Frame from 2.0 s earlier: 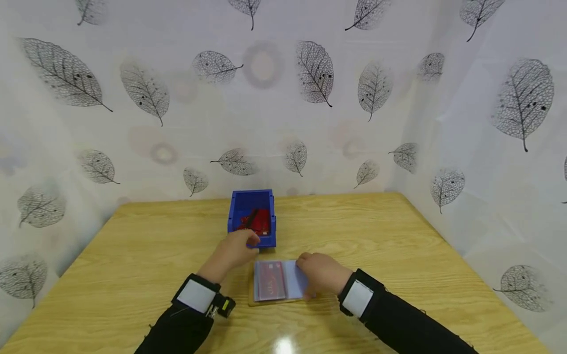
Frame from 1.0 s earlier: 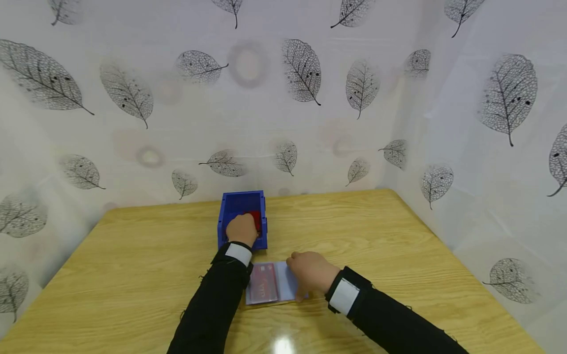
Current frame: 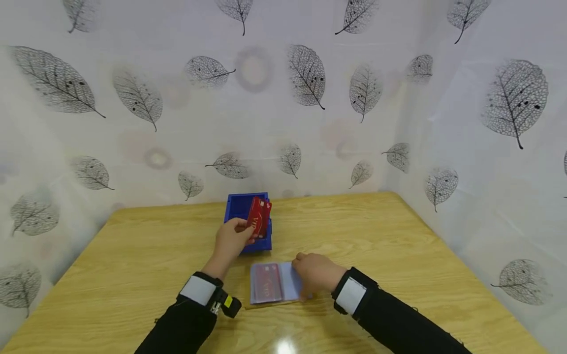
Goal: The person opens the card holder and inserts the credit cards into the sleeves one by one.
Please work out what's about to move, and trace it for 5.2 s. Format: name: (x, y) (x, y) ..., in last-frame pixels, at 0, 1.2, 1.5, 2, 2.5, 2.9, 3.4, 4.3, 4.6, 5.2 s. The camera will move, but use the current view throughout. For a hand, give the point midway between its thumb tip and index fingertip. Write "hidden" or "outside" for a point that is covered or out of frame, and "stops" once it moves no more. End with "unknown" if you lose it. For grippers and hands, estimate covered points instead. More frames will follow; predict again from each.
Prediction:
red VIP card: (259, 217) (291, 273) (292, 278) (291, 279) (285, 280) (288, 275) (283, 278) (273, 280) (271, 280) (263, 283)
left hand: (251, 229) (265, 292) (264, 293) (264, 293) (264, 293) (264, 293) (265, 292) (268, 290) (268, 292) (262, 292)
right hand: (295, 286) (298, 268) (298, 273) (297, 277) (293, 278) (291, 270) (287, 271) (279, 279) (278, 280) (291, 282)

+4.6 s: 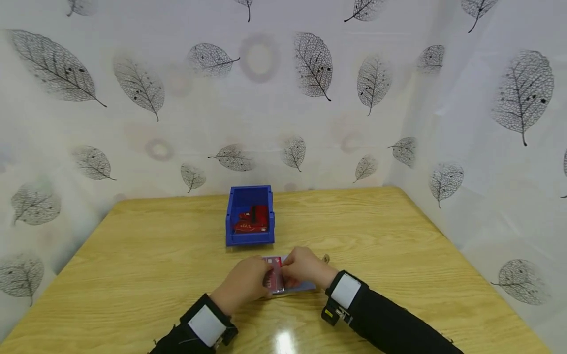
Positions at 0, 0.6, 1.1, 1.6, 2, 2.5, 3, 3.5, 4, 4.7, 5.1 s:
yellow card holder with clear sleeves: (285, 277) (278, 279) (269, 283) stops
red VIP card: (274, 275) (269, 280) (263, 284) (270, 292) stops
red VIP card: (249, 227) (249, 227) (249, 227) hidden hidden hidden hidden hidden (254, 214) (250, 227) (258, 270)
left hand: (271, 287) (264, 288) (255, 290) (261, 238) (257, 225) (257, 225) (255, 222) (247, 212) (246, 216) (244, 220) (250, 258)
right hand: (280, 276) (293, 278) (290, 280) stops

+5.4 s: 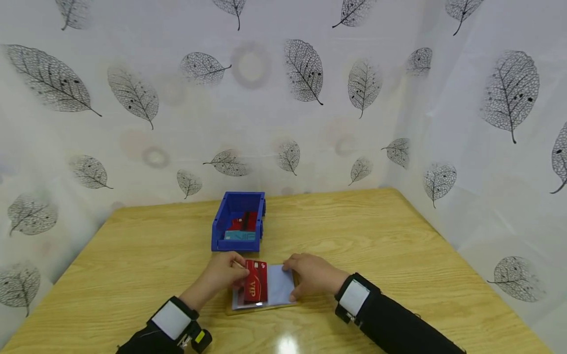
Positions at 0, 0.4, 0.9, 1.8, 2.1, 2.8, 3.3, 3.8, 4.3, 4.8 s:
yellow card holder with clear sleeves: (265, 288) (265, 288) (265, 287) (265, 288) (266, 287) (267, 288) (268, 287) (278, 281) stops
red VIP card: (241, 297) (241, 297) (241, 297) (241, 297) (241, 297) (254, 287) (253, 288) (249, 284) hidden hidden
red VIP card: (255, 281) (256, 283) (261, 283) (275, 285) (280, 285) (282, 286) (282, 285) (290, 276) (267, 278) hidden
left hand: (246, 271) (248, 273) (250, 275) (265, 277) (270, 277) (260, 285) (251, 301) (261, 296) (257, 276) (262, 284)
right hand: (285, 286) (286, 285) (285, 285) (285, 284) (286, 284) (284, 285) (284, 285) (286, 268) (258, 262) (255, 241)

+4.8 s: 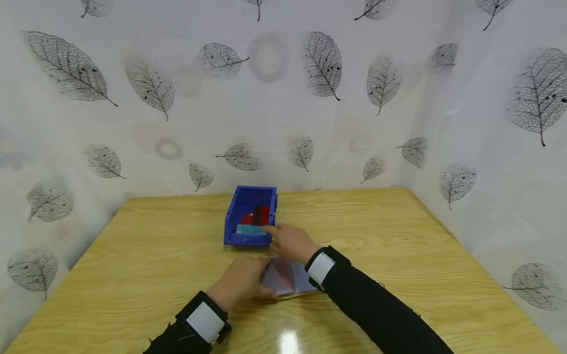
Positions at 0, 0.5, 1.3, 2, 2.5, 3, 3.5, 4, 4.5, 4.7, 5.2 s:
blue plastic bin: (251, 216) (284, 213) (290, 214) stops
red VIP card: (260, 215) (260, 215) (289, 205) (289, 208) (302, 249) (305, 270) (303, 272) (304, 272) (287, 272) (285, 273) (279, 274)
right hand: (267, 237) (300, 227) (286, 217) (292, 213) (300, 241) (304, 259) (304, 261) (299, 261) (288, 263) (294, 263) (288, 264)

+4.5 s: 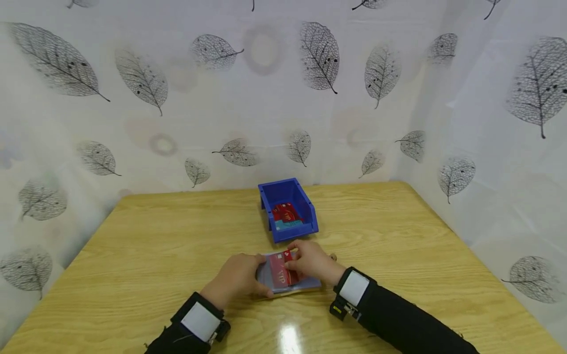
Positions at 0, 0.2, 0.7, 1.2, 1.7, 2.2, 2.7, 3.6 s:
red VIP card: (284, 269) (283, 269) (276, 271) (275, 273) (273, 273) (273, 273) hidden hidden
left hand: (270, 280) (270, 279) (270, 280) (271, 279) (265, 268) (251, 254) (282, 256) unknown
right hand: (286, 259) (292, 259) (285, 261) (283, 261) (319, 265) (317, 269) (312, 267) unknown

